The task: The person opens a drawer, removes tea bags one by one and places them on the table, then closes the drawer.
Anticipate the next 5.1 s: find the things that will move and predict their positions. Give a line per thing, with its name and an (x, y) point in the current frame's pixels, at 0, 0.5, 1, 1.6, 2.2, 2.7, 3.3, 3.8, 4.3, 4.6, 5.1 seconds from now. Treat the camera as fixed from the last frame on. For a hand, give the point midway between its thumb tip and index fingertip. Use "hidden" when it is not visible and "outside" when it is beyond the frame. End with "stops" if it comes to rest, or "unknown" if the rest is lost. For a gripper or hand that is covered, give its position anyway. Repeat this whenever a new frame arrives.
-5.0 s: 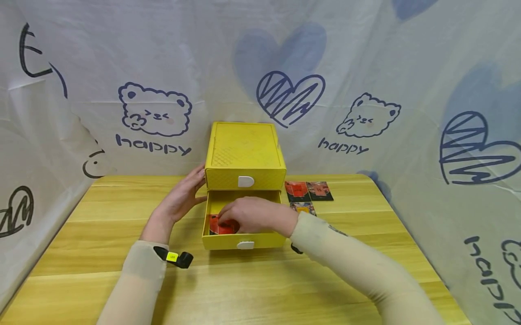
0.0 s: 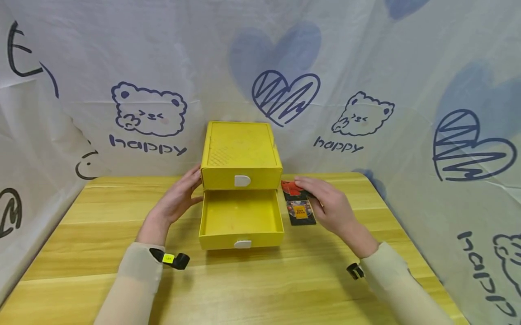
red and black tea bag: (293, 189) (300, 185) (318, 193) (322, 201) (323, 206) (321, 208) stops
right hand: (299, 186) (311, 189) (317, 197) (321, 200) (321, 204) (320, 207) (319, 212) (317, 213) (316, 211) stops

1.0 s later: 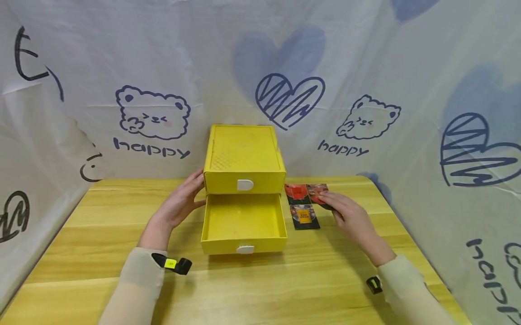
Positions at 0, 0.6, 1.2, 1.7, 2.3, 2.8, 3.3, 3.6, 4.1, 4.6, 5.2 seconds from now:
red and black tea bag: (322, 200) (327, 206) (328, 211) (325, 214) stops
right hand: (321, 201) (325, 204) (325, 208) (324, 211) (323, 216) (321, 217) (320, 215) (319, 214) stops

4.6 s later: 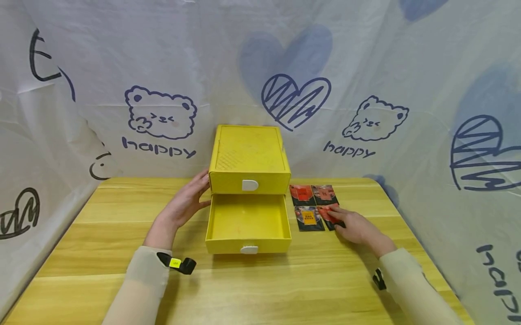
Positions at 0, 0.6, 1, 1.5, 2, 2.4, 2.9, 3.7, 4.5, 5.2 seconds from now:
right hand: (325, 214) (325, 212) (321, 201) (309, 201) (290, 215) (276, 229) (257, 245) (246, 249) (246, 245) (247, 236)

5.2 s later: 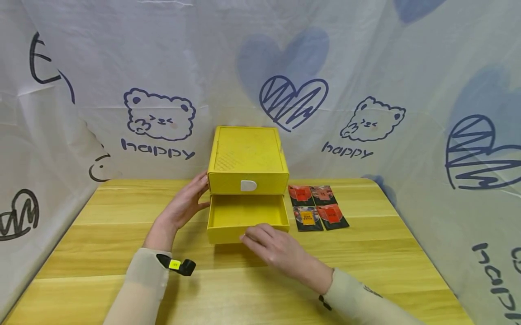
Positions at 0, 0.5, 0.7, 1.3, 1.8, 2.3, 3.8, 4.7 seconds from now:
yellow drawer with white handle: (247, 222) (248, 217) (248, 215) (247, 212) (248, 209) (248, 206) stops
right hand: (245, 236) (246, 226) (247, 223) (246, 215) (245, 212) (244, 208) (244, 220) (243, 219)

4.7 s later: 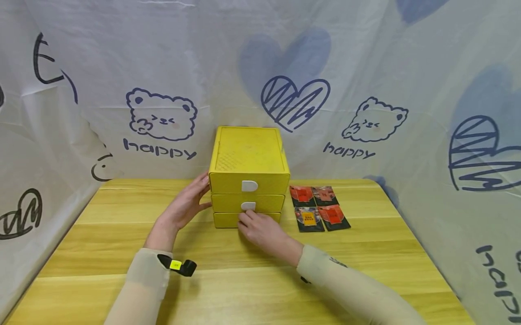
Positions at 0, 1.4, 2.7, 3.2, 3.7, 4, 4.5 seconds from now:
yellow drawer with white handle: (247, 220) (247, 225) (247, 235) (248, 241) stops
right hand: (244, 219) (244, 230) (245, 249) (242, 257) (242, 260) (239, 262) (240, 236)

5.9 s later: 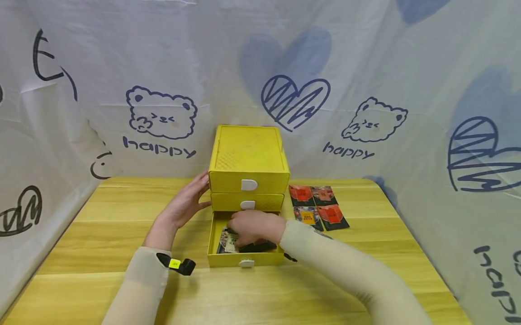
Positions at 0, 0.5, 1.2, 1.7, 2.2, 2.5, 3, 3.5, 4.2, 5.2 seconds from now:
cream and black tea bag: (230, 241) (229, 242) (227, 241) (227, 241) (227, 241) (229, 241) (235, 235) (246, 228) (274, 219) (309, 231)
right hand: (234, 236) (236, 236) (229, 232) (225, 234) (225, 234) (227, 232) (233, 223) (245, 212) (274, 203) (303, 215)

